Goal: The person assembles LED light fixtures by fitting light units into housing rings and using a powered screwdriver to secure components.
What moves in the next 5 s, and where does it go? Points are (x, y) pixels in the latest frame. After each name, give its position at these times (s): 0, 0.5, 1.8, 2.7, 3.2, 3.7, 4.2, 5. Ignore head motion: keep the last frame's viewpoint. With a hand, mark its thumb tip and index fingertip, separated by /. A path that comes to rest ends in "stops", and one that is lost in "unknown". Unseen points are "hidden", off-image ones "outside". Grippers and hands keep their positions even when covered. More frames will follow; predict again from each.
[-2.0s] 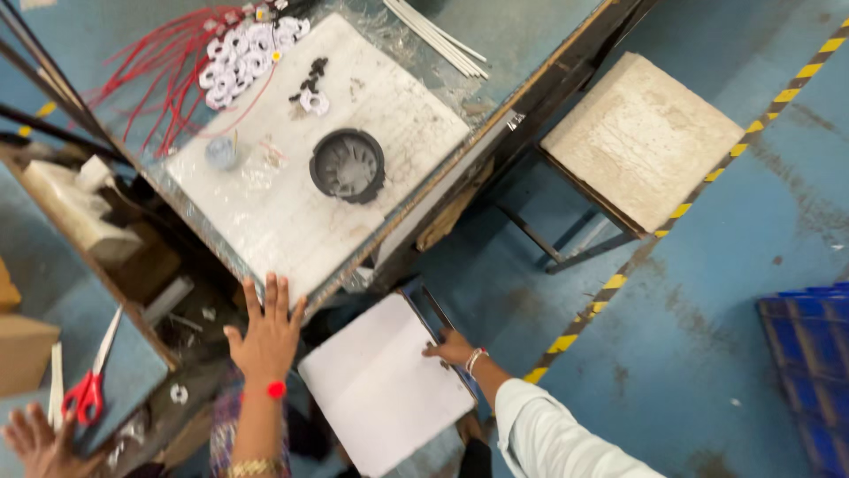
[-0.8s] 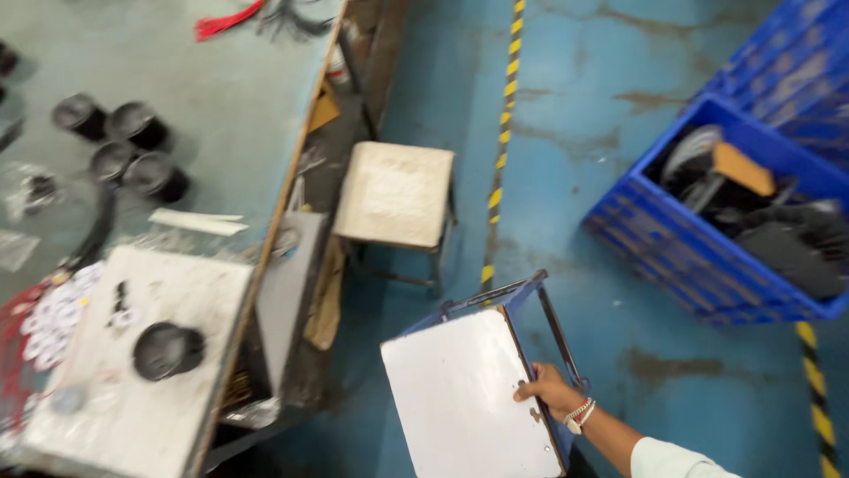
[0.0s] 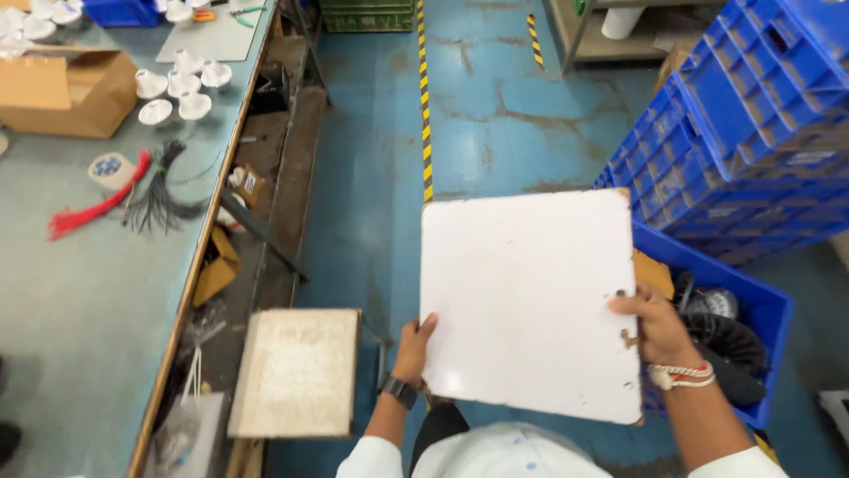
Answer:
white-topped stool with blue metal frame: (528, 304) (551, 264) (438, 7) outside (385, 16) (385, 23) (365, 5) outside
left hand: (432, 313)/(441, 315) (479, 285)/(460, 270) (404, 4)/(390, 11) (379, 7)/(362, 23) (378, 38)/(363, 52) (377, 41)/(359, 55) (363, 18)/(345, 26) outside
right hand: (614, 305)/(599, 290) (652, 251)/(624, 260) outside/(474, 14) outside outside/(398, 3) (401, 1)/(403, 14) outside outside

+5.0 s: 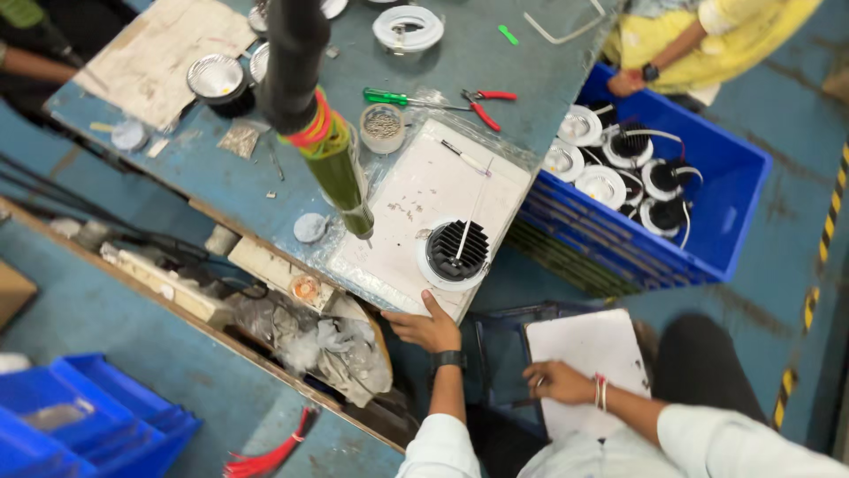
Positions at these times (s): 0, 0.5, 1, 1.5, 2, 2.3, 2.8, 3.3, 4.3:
white-topped stool with blue metal frame: (588, 372) (533, 331) (540, 332) (546, 332) (551, 332) (571, 334) (565, 330) (563, 309) (539, 288)
left hand: (427, 291)/(382, 314) (416, 293)/(376, 314) (408, 330)/(386, 343) (420, 321)/(392, 341) (415, 310)/(386, 336) (412, 303)/(382, 333) (418, 304)/(389, 330) (424, 305)/(398, 322) (433, 311)/(406, 325)
right hand: (532, 392)/(522, 377) (508, 343)/(501, 327) (510, 298)/(513, 295) (500, 321)/(509, 318) (501, 331)/(511, 322) (515, 316)/(503, 307) (520, 322)/(507, 314) (524, 314)/(515, 305) (514, 320)/(514, 306)

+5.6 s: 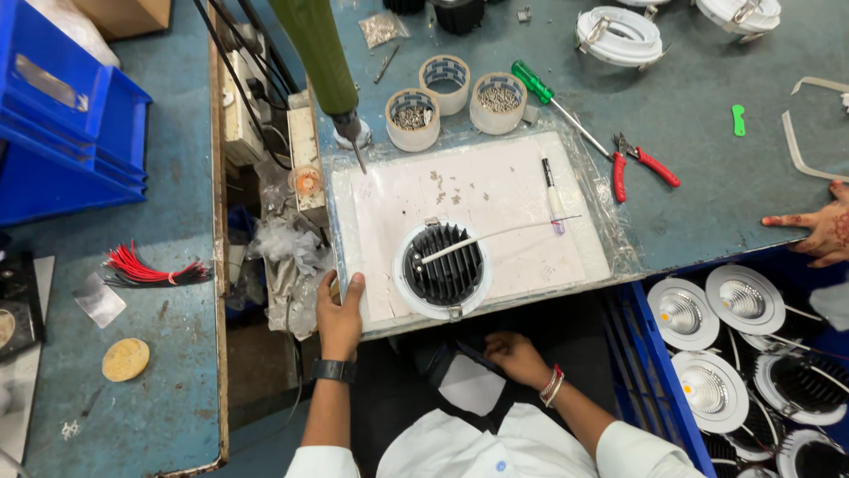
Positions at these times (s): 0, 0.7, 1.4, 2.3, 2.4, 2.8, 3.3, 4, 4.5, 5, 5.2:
LED light fixture with black finned heat sink and white ring: (443, 268) (443, 268) (441, 260) (440, 233) (441, 233) (436, 229) (436, 230) (439, 228) (440, 227) (440, 218) (441, 218)
left hand: (359, 278)/(336, 271) (357, 279)/(340, 274) (461, 299)/(420, 213) (451, 267)/(425, 197) (452, 267)/(423, 198) (447, 263)/(409, 199) (449, 264)/(406, 200) (450, 266)/(407, 201) (450, 264)/(409, 201) (450, 252)/(400, 194) (447, 251)/(402, 192)
right hand: (491, 356)/(487, 340) (486, 357)/(485, 340) (454, 276)/(457, 210) (451, 268)/(451, 185) (448, 271)/(450, 186) (445, 264)/(455, 177) (446, 259)/(468, 177) (452, 261)/(462, 195) (454, 257)/(464, 193) (450, 244)/(466, 184) (451, 243)/(468, 184)

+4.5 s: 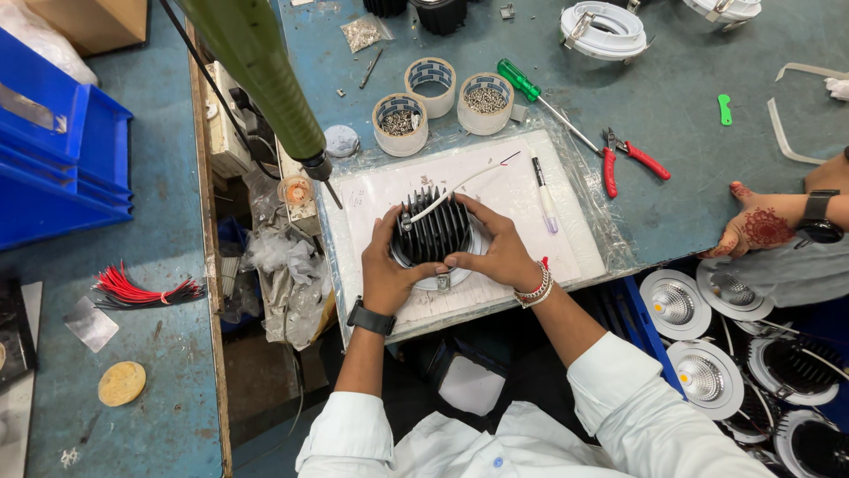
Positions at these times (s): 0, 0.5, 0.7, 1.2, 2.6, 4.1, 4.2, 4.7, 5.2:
left hand: (446, 270)/(401, 208) (445, 257)/(392, 201) (442, 256)/(394, 198) (445, 257)/(400, 199) (424, 255)/(342, 201) (445, 265)/(400, 204) (446, 265)/(405, 207) (442, 265)/(410, 214) (435, 275)/(399, 224)
right hand: (449, 263)/(457, 197) (445, 249)/(458, 188) (446, 248)/(461, 188) (452, 248)/(466, 189) (496, 223)/(510, 171) (489, 218)/(479, 186) (477, 225)/(475, 188) (476, 233)/(471, 198) (467, 243)/(462, 211)

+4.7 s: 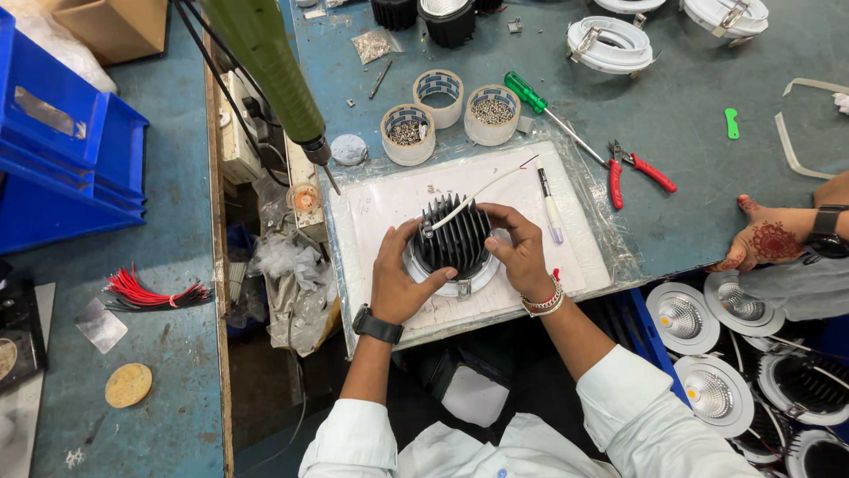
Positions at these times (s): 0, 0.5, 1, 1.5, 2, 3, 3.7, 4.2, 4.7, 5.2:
LED light fixture with black finned heat sink and white ring: (452, 243) (446, 254) (446, 250) (439, 241) (441, 241) (449, 274) stops
left hand: (453, 273)/(421, 222) (445, 282)/(411, 232) (439, 277)/(407, 228) (430, 272)/(395, 223) (439, 280)/(402, 226) (460, 315)/(416, 246) (448, 303)/(412, 251) (459, 310)/(420, 250) stops
right hand: (486, 241)/(481, 207) (477, 250)/(472, 219) (475, 245)/(468, 215) (483, 228)/(472, 207) (486, 229)/(475, 209) (513, 242)/(508, 234) (634, 230)/(642, 205) (590, 231)/(593, 222) (501, 278)/(496, 242) (483, 311)/(477, 246)

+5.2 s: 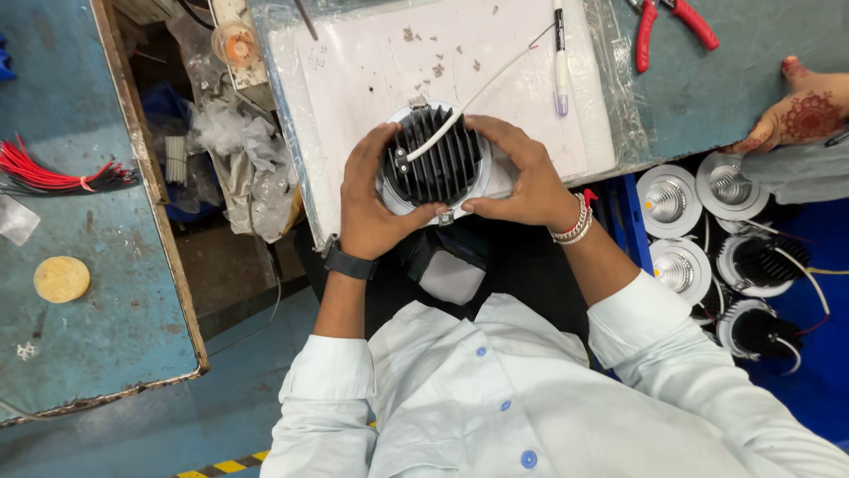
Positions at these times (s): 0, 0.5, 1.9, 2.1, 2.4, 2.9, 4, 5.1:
green electric screwdriver wrapped with rubber bands: hidden hidden hidden outside outside (702, 43) (598, 178) (614, 157)
left hand: (441, 209)/(390, 123) (442, 208)/(394, 124) (369, 112)/(367, 90) (406, 92)/(407, 77) (431, 93)/(424, 88) (417, 93)/(400, 90) (462, 237)/(453, 215) (473, 178)/(427, 165)

